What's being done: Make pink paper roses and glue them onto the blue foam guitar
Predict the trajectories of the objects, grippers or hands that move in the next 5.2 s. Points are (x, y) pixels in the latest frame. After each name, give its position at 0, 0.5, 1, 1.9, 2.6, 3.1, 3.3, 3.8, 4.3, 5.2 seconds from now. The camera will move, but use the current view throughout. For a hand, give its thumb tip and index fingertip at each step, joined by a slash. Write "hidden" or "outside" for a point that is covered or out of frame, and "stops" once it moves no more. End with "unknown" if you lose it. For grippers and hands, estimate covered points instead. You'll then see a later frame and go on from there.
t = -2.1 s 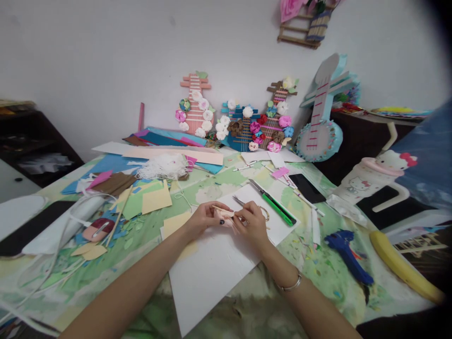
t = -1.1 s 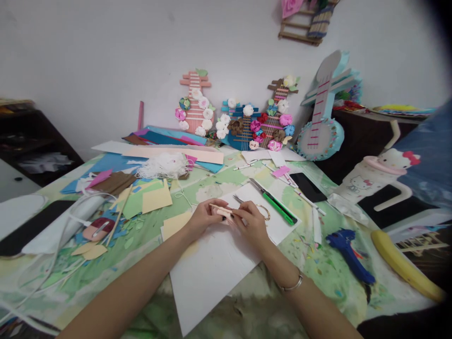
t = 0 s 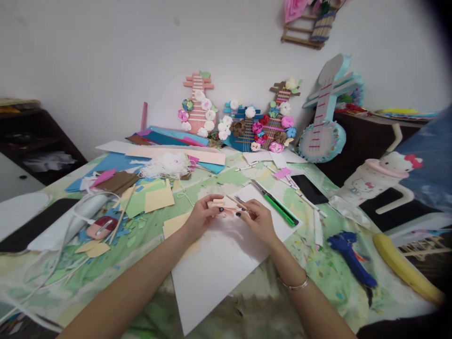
pale pink paper rose: (225, 209) (228, 214) (230, 225) (230, 229) (230, 229) (231, 229) (231, 229) (231, 231) (232, 232) (233, 226)
thin wooden stick: (239, 204) (239, 207) (242, 208) (238, 214) stops
left hand: (222, 211)/(222, 198) (231, 222)/(235, 209) (232, 224)/(233, 214) (228, 226)/(233, 216) (222, 224)/(230, 217) (227, 225)/(234, 217) (228, 225)/(234, 216) (230, 226)/(235, 212) (235, 223)/(233, 213) (232, 219)/(228, 218)
right hand: (239, 212)/(238, 208) (236, 214)/(236, 213) (235, 218)/(238, 217) (234, 220)/(236, 222) (236, 219)/(239, 221) (235, 220)/(237, 222) (236, 220)/(238, 222) (235, 220)/(235, 219) (235, 219)/(240, 217) (235, 220)/(240, 221)

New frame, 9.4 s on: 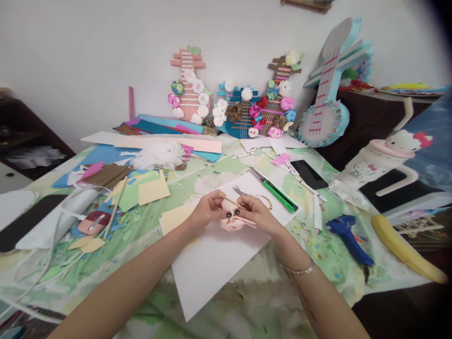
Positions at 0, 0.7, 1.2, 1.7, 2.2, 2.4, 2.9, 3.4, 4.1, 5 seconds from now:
thin wooden stick: (238, 205) (235, 204) (233, 200) (231, 203) (229, 202) (229, 204) (230, 204) (232, 207) stops
left hand: (231, 215)/(226, 202) (232, 209)/(228, 206) (230, 206)/(230, 204) (228, 208)/(229, 206) (229, 206)/(229, 203) (227, 208)/(229, 204) (229, 204)/(229, 204) (230, 209)/(231, 209) stops
right hand: (234, 212)/(240, 212) (237, 211)/(240, 212) (243, 200)/(236, 203) (242, 204)/(234, 200) (242, 204)/(229, 200) (242, 204)/(229, 200) (241, 205)/(229, 204) (238, 207)/(236, 209) (236, 206)/(238, 207) (236, 204)/(239, 204)

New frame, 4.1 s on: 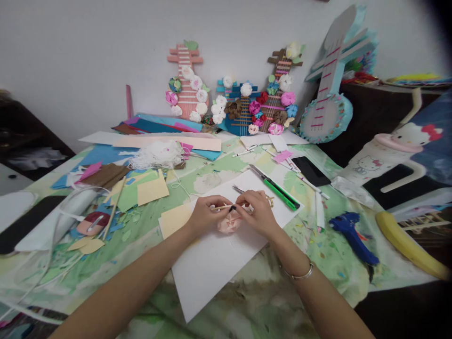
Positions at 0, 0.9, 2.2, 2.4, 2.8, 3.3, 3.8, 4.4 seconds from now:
pale pink paper rose: (229, 222) (229, 221) (228, 218) (228, 218) (230, 217) (230, 216) (231, 214) (231, 208)
thin wooden stick: (232, 206) (233, 205) (237, 205) (237, 205) (238, 205) (237, 205) (240, 205) (239, 197)
right hand: (236, 205)/(238, 206) (235, 203)/(239, 203) (236, 203)/(242, 205) (235, 204)/(241, 205) (235, 203)/(241, 205) (235, 204)/(241, 205) (235, 204)/(245, 207) (243, 198)/(248, 203)

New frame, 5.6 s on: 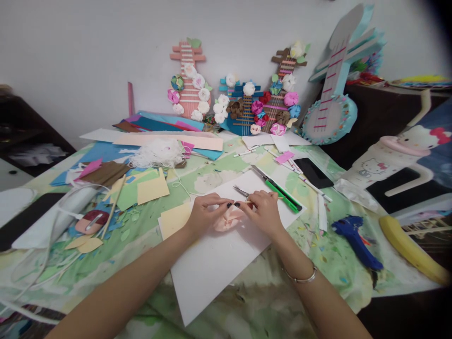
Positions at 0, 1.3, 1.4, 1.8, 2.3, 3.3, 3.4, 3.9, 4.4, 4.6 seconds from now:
left hand: (229, 205)/(234, 203) (231, 210)/(234, 211) (231, 211)/(234, 211) (230, 210)/(235, 210) (231, 210)/(235, 210) (231, 211)/(235, 212) (231, 212)/(235, 212) (232, 215)/(237, 213) stops

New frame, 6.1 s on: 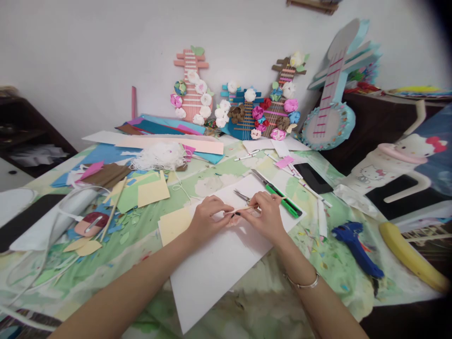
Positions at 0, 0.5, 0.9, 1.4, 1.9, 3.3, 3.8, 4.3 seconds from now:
pale pink paper rose: (234, 220) (235, 216) (235, 215) (233, 211) (231, 220) (227, 218) stops
thin wooden stick: (251, 207) (254, 206) (257, 207) (254, 204) (255, 208) (268, 228) stops
left hand: (231, 213)/(235, 212) (232, 212)/(234, 212) (232, 213)/(235, 212) (229, 213)/(230, 203) (226, 205)/(229, 193) stops
right hand: (238, 209)/(252, 210) (239, 209)/(249, 209) (237, 209)/(249, 211) (237, 209)/(241, 206) (243, 207)/(236, 210) (237, 210)/(234, 212) stops

